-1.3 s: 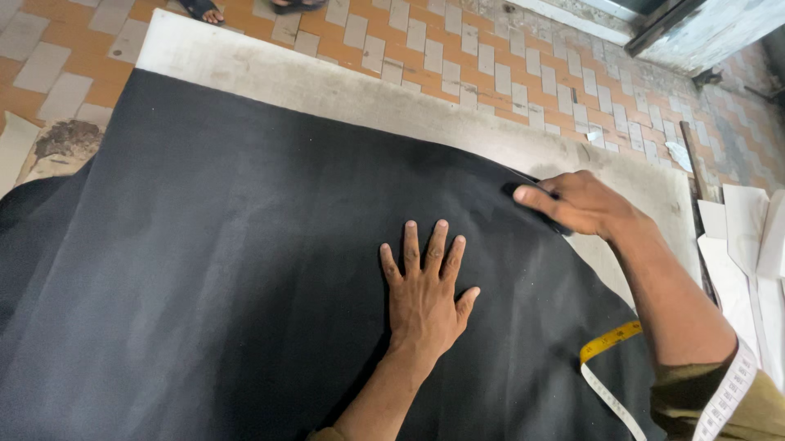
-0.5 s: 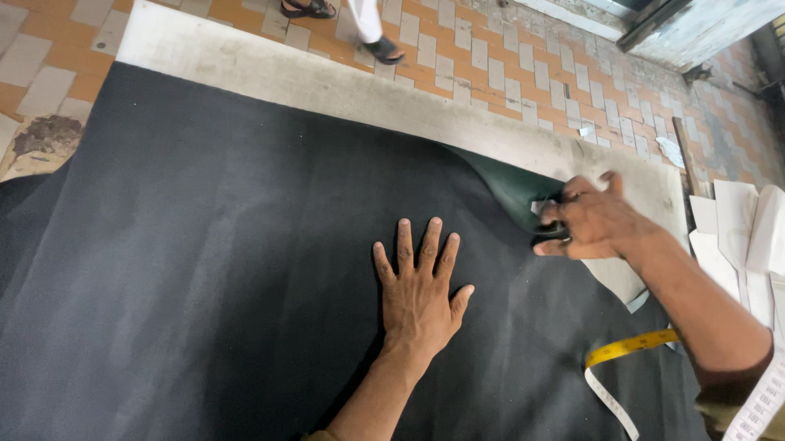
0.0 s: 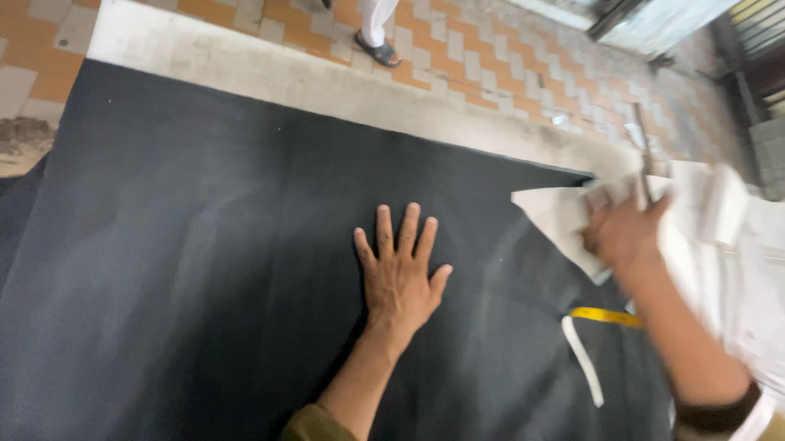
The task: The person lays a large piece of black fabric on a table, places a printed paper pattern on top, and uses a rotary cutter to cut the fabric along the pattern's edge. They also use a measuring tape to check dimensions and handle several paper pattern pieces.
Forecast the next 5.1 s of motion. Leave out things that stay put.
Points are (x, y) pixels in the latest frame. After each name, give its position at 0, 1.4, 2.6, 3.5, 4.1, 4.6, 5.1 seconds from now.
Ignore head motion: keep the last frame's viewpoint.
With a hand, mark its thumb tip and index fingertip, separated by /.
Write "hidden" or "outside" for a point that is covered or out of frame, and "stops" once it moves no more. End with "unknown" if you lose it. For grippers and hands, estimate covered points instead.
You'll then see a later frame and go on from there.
large black fabric: (270, 257) (431, 413) outside (455, 418) (456, 424) (453, 427) outside
left hand: (449, 270)/(430, 221) outside outside outside outside outside outside
right hand: (578, 233)/(584, 187) outside outside (631, 386)/(656, 377) (634, 388)/(648, 389) (648, 392)/(667, 397) outside

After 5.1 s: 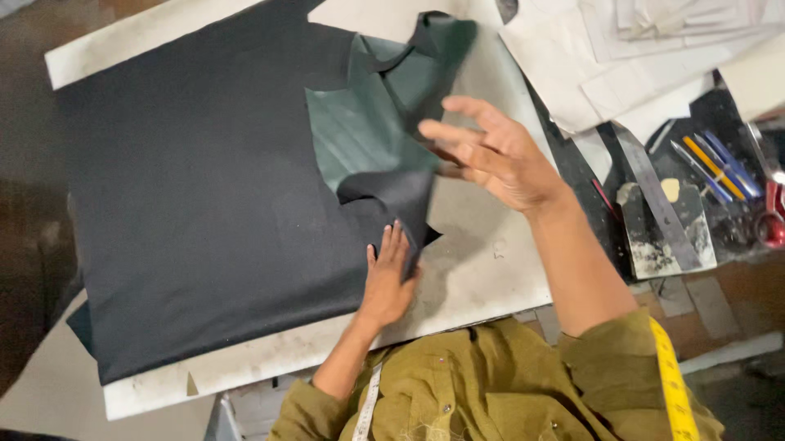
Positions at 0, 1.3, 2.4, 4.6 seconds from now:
large black fabric: (251, 178) (257, 189) (279, 187) (254, 182)
left hand: (421, 269)/(402, 226) (464, 183)/(441, 152) (468, 217)/(450, 173) (189, 298)/(146, 291)

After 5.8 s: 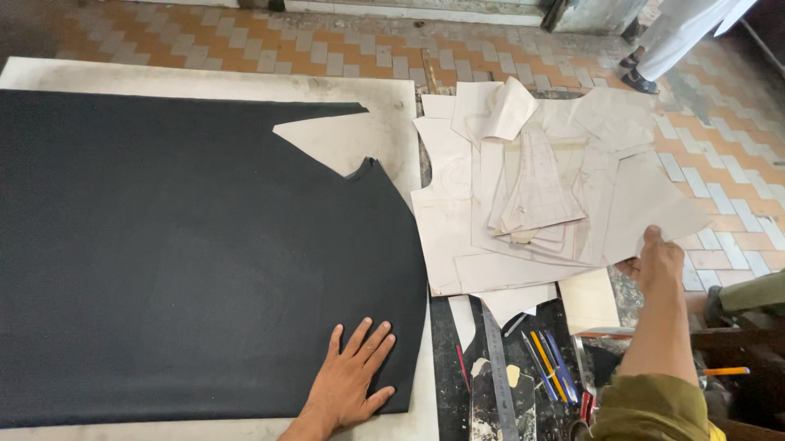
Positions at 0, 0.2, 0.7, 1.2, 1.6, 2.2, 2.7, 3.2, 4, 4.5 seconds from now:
printed cereal-box pattern: (570, 214) (601, 200) outside (563, 291) (246, 335) (259, 338) (242, 342) (266, 343) (260, 352) (253, 337)
stack of paper pattern pieces: (537, 190) (538, 180) (451, 223) stops
left hand: (390, 390)/(387, 338) (391, 392)/(389, 338) (391, 389)/(390, 334) (318, 327)/(354, 294) (197, 346)/(237, 327) (194, 365)/(207, 320) (183, 292)/(202, 253) (219, 293)/(239, 259) (207, 289)/(207, 276) (222, 275)/(218, 261)
right hand: (653, 224)/(641, 232) (694, 194)/(684, 200) outside outside outside/(265, 405) (328, 304)/(339, 305) (319, 368)/(333, 362) (343, 393)/(361, 388) (349, 393)/(389, 375) (252, 356)/(283, 317)

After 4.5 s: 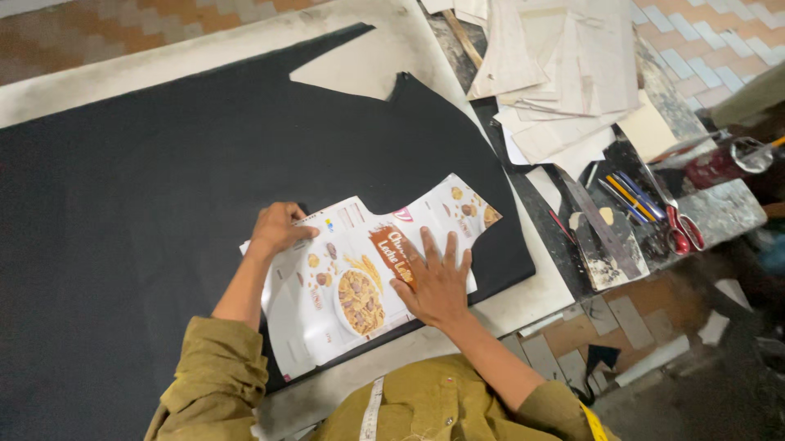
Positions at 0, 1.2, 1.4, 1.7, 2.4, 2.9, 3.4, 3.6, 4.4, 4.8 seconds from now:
printed cereal-box pattern: (368, 276) (397, 264) (394, 263) (387, 259) (386, 259) (396, 252) (399, 255) (399, 257) stops
left hand: (316, 234)/(304, 224) (334, 235)/(325, 227) (334, 232)/(326, 226) (337, 246)/(333, 221) (363, 284)/(349, 257) (381, 281)/(350, 262) (335, 316)/(322, 286) (325, 322)/(311, 293) (328, 326)/(283, 321) (340, 347)/(303, 319)
right hand: (393, 281)/(405, 239) (356, 307)/(356, 260) (358, 307)/(355, 258) (363, 294)/(356, 253) (416, 280)/(417, 247) (437, 272)/(443, 242) (444, 281)/(451, 249) (439, 278)/(446, 243) (460, 269)/(480, 219) (464, 269)/(486, 219)

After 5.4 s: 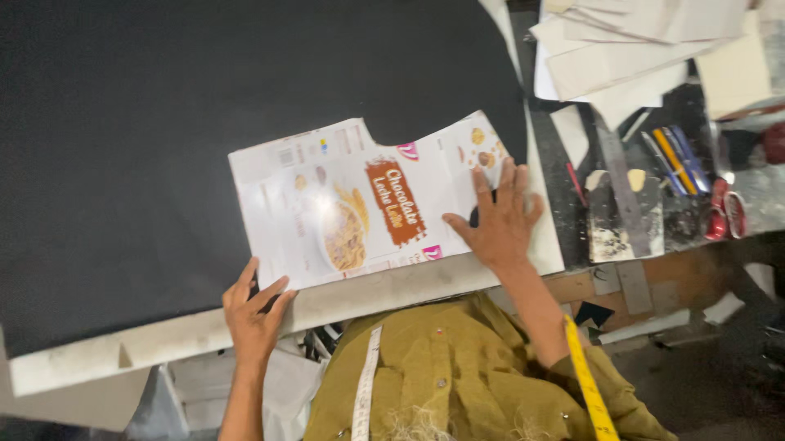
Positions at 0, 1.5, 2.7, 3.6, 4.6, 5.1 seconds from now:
printed cereal-box pattern: (368, 205) (375, 196) (387, 186) (374, 199) (358, 204) (359, 204)
blue utility knife: (689, 157) (689, 157) (689, 157) (688, 147) (519, 197) (533, 198)
left hand: (294, 295)/(284, 279) (305, 290)/(295, 273) (473, 188)/(492, 167) stops
right hand: (447, 218)/(477, 174) (459, 256)/(459, 230) (515, 204)/(518, 192) (681, 167)/(693, 152) (526, 211)/(516, 206) (535, 204)/(529, 191)

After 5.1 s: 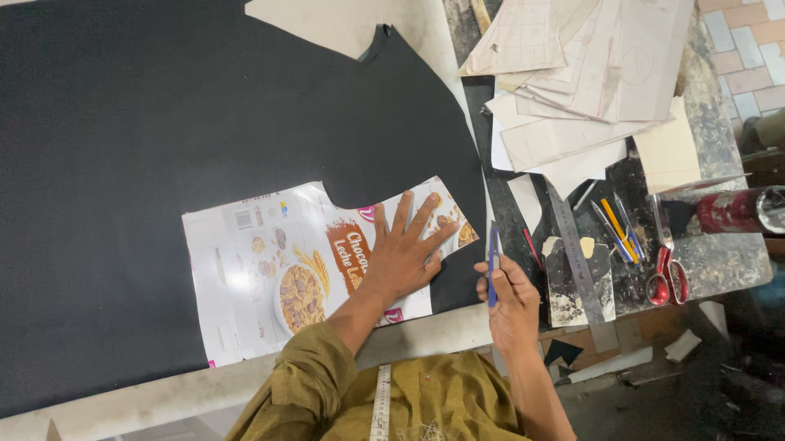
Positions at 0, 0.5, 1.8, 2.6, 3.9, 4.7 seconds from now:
blue utility knife: (493, 263) (475, 205) hidden (527, 242) hidden hidden
left hand: (436, 255)/(453, 225) (436, 255)/(446, 216) stops
right hand: (495, 270)/(490, 255) (477, 218)/(476, 205) (474, 235)/(471, 216) (511, 240)/(518, 234) (528, 229)/(530, 202) (552, 364)/(549, 344)

